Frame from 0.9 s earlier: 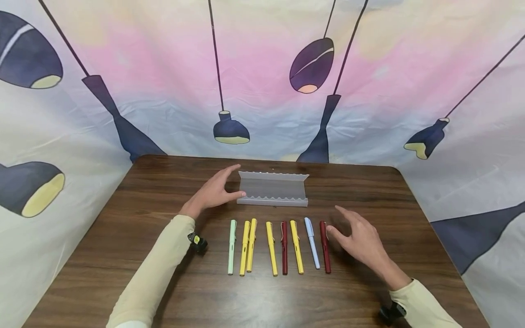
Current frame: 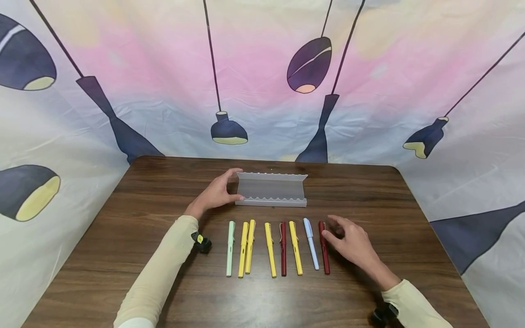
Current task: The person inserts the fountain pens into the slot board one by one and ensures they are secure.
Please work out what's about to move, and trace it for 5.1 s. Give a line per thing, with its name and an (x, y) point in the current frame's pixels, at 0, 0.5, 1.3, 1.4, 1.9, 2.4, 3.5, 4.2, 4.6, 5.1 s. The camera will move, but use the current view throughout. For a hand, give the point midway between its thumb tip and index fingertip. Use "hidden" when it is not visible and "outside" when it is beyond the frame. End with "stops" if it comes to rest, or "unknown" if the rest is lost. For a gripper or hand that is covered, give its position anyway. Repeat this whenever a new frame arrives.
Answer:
dark red fountain pen: (325, 248) (325, 248) (326, 247) (327, 247) (330, 238) (331, 225) (318, 192) (312, 180) (308, 178) (304, 183)
right hand: (321, 225) (316, 225) (316, 229) (317, 228) (322, 217) (324, 204) (312, 174) (307, 164) (303, 163) (298, 168)

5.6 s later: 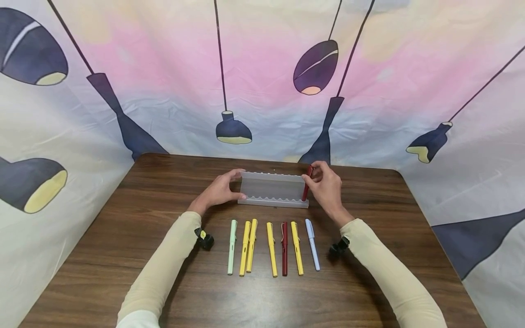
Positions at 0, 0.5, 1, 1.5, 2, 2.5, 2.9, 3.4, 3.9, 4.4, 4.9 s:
right hand: (301, 171) (302, 171) (301, 169) (308, 171) (311, 186) (306, 209) (302, 221) (299, 225) (300, 227) (302, 226) (304, 221)

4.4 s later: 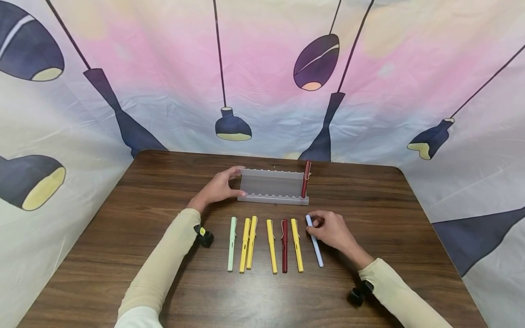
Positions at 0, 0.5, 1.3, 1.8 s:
light blue fountain pen: (314, 241) (316, 236) (315, 217) (313, 207)
right hand: (302, 223) (304, 219) (307, 200) (306, 189)

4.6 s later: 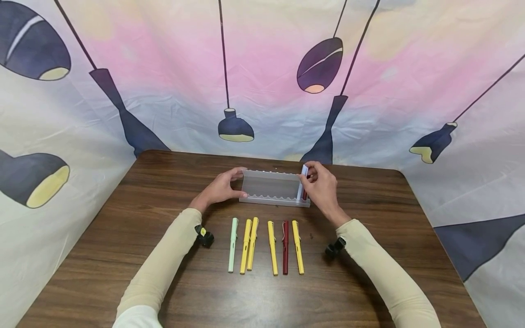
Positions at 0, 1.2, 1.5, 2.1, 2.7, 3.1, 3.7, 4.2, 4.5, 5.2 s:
yellow fountain pen: (298, 247) (298, 247) (298, 247) (298, 247) (297, 246) (299, 246) (303, 242) (302, 233) (302, 226) (299, 207)
right hand: (296, 170) (297, 186) (294, 201) (288, 221) (286, 226) (285, 227) (290, 222) (291, 213) (292, 205) (293, 188)

